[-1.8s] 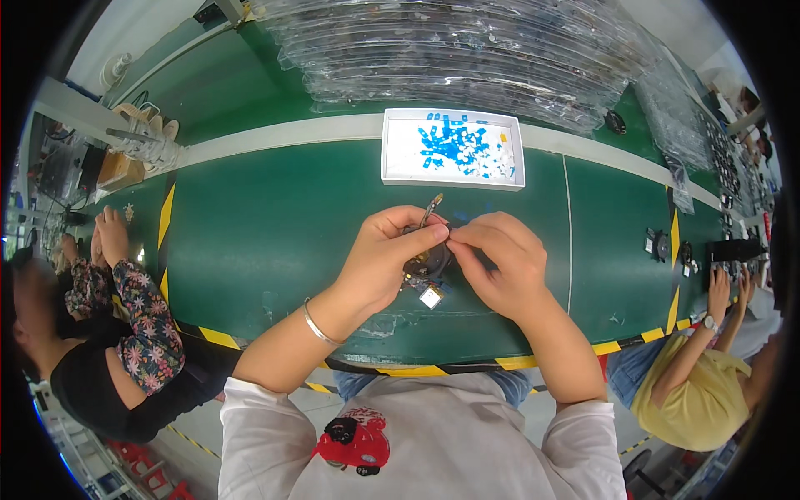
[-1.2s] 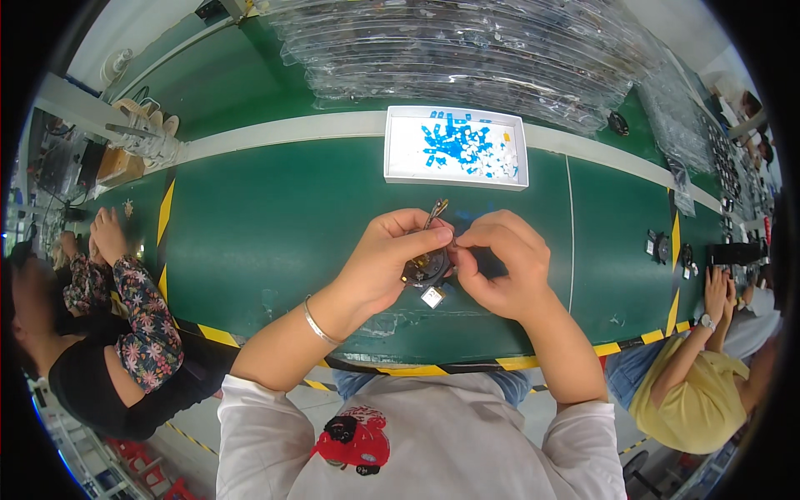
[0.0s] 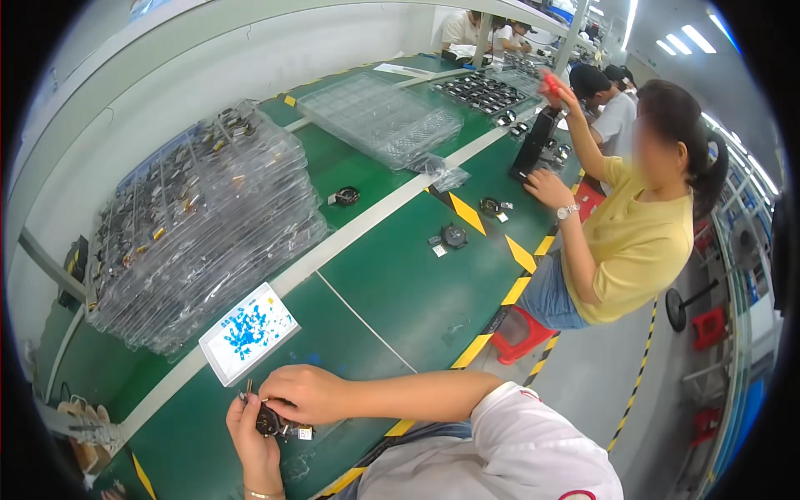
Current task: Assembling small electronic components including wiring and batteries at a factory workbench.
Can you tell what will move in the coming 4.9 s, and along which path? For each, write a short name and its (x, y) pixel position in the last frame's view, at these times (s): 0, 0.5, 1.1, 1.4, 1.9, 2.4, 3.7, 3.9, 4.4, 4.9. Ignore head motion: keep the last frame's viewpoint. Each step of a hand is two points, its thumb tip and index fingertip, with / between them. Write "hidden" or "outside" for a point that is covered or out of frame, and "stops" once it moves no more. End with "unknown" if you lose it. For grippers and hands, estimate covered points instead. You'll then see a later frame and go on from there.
black round watch case with wiring: (266, 421) (288, 397) (307, 390) (309, 391) (309, 391) (299, 400) (395, 276) stops
flex circuit with small silver battery: hidden hidden hidden hidden hidden (285, 431) (279, 427) (274, 416) (269, 410) (257, 415)
flex circuit with small silver battery: (305, 434) (305, 434) (305, 434) (305, 434) (305, 434) (305, 434) (305, 434) (291, 412) (297, 410) (304, 408)
left hand: (252, 395)/(254, 396) (275, 402)/(273, 376) (281, 401)/(278, 377) (281, 402)/(277, 378) (278, 402)/(271, 378) (277, 399)/(278, 384) (296, 429)/(280, 414) (294, 427)/(281, 414) (284, 413)/(272, 396) (248, 398)/(252, 393)
right hand: (271, 409)/(268, 398) (288, 381)/(282, 373) (287, 390)/(278, 386) (288, 389)/(279, 386) (285, 389)/(276, 388) (280, 383)/(270, 378) (301, 414)/(294, 413) (294, 390)/(287, 389) (293, 393)/(279, 396) (304, 421)/(287, 411)

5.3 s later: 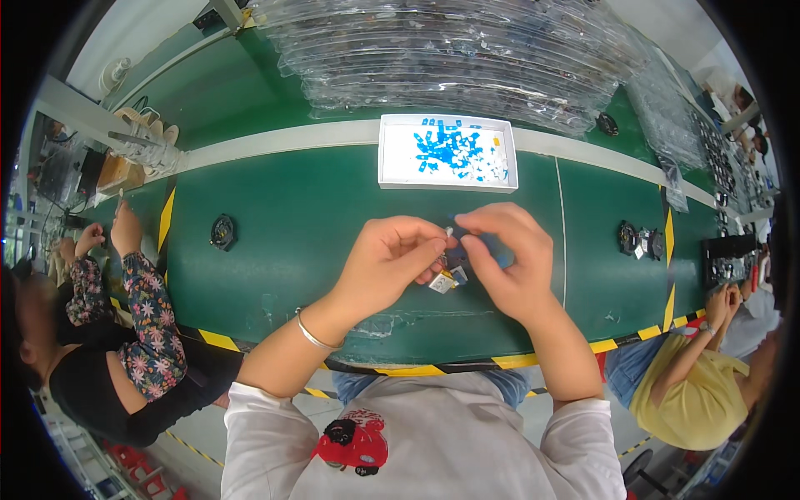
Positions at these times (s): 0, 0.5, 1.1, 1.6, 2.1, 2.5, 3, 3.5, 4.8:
black round watch case: (224, 231) (224, 231) (224, 231) (224, 231) (224, 231) (224, 231) (224, 231) (333, 202) (431, 245)
flex circuit with small silver battery: (442, 280) (444, 284) (430, 290) (425, 262) (425, 262) (434, 230) (495, 227) (484, 233) (474, 263)
left hand: (439, 240)/(449, 246) (443, 255)/(451, 254) (444, 258)/(451, 265) (438, 255)/(443, 255) (442, 256)/(445, 250) (426, 229)/(438, 217) (307, 213)/(304, 190) (342, 215)/(341, 188) (436, 248)/(451, 226)
right hand: (470, 239)/(464, 220) (456, 250)/(453, 239) (458, 255)/(459, 248) (461, 248)/(462, 239) (473, 232)/(476, 230) (503, 201)/(495, 183) (485, 228)/(487, 221) (472, 233)/(476, 229) (460, 256)/(463, 247)

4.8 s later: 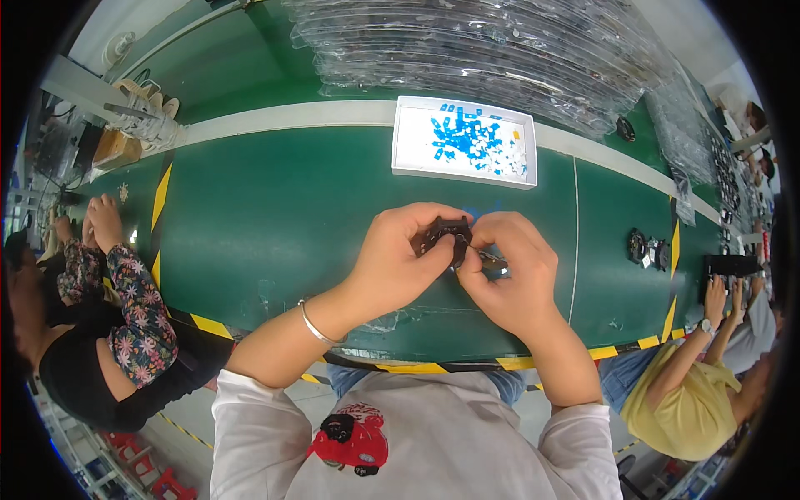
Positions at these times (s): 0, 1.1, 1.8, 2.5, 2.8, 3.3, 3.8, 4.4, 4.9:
black round watch case: (446, 239) (446, 241) (446, 242) (448, 232) (437, 232) (436, 239) (435, 239) (442, 246) (428, 250)
flex circuit with small silver battery: (492, 261) (492, 258) (493, 256) (485, 255) (477, 251) (476, 239) (475, 234) (446, 195) (438, 202)
left hand: (448, 241)/(466, 219) (453, 239)/(467, 226) (446, 245)/(462, 227) (451, 246)/(468, 221) (448, 227)/(458, 217) (439, 226)/(453, 220) (434, 229)/(447, 225) (453, 225)/(463, 223) (446, 220)/(454, 215)
right hand: (474, 252)/(479, 243) (475, 252)/(481, 245) (476, 253)/(480, 244) (473, 243)/(474, 237) (467, 243)/(469, 222) (471, 237)/(466, 224) (482, 241)/(468, 209) (476, 229)/(478, 202) (470, 236)/(470, 229)

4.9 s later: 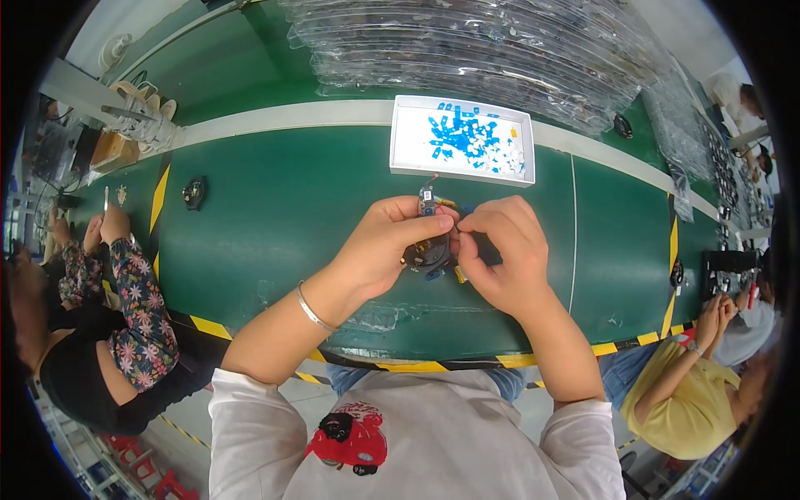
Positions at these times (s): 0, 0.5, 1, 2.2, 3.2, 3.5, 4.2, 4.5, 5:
black round watch case: (428, 249) (428, 248) (421, 245) (446, 245) (447, 239) (444, 243) (443, 252) (589, 222) (642, 259)
flex circuit with small silver battery: (436, 201) (438, 202) (437, 195) (439, 196) (443, 203) (452, 198) (468, 220) (606, 209) (653, 240)
left hand: (445, 219)/(453, 214) (446, 222)/(453, 218) (444, 222)/(448, 220) (447, 241)/(457, 219) (450, 249)/(440, 223) (448, 238)/(449, 219) (456, 251)/(459, 238) (442, 254)/(455, 234) (449, 252)/(456, 250)
right hand: (469, 234)/(469, 228) (475, 237)/(475, 230) (499, 219)/(493, 213) (469, 239)/(476, 230) (468, 236)/(470, 230) (469, 235)/(472, 228) (467, 231)/(460, 215) (601, 213)/(605, 211) (531, 222)/(531, 193)

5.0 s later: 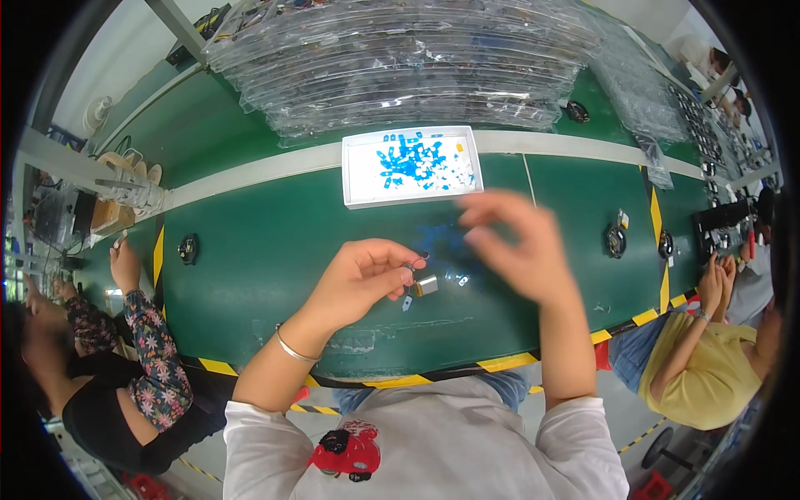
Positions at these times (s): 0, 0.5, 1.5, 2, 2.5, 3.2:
black round watch case: (189, 249) (189, 249) (189, 249) (189, 249) (238, 243) (329, 234)
flex circuit with small silver battery: (425, 286) (420, 285) (422, 268) (426, 240) (458, 245) (464, 244)
left hand: (414, 271)/(421, 268) (417, 265)/(426, 264) (416, 262)/(425, 263) (395, 246)/(416, 231) (199, 220)/(185, 216) (328, 243)/(313, 215)
right hand: (490, 228)/(484, 201) (427, 252)/(415, 243) (488, 182)/(479, 170) (429, 252)/(426, 235) (443, 247)/(446, 240) (442, 245)/(443, 237)

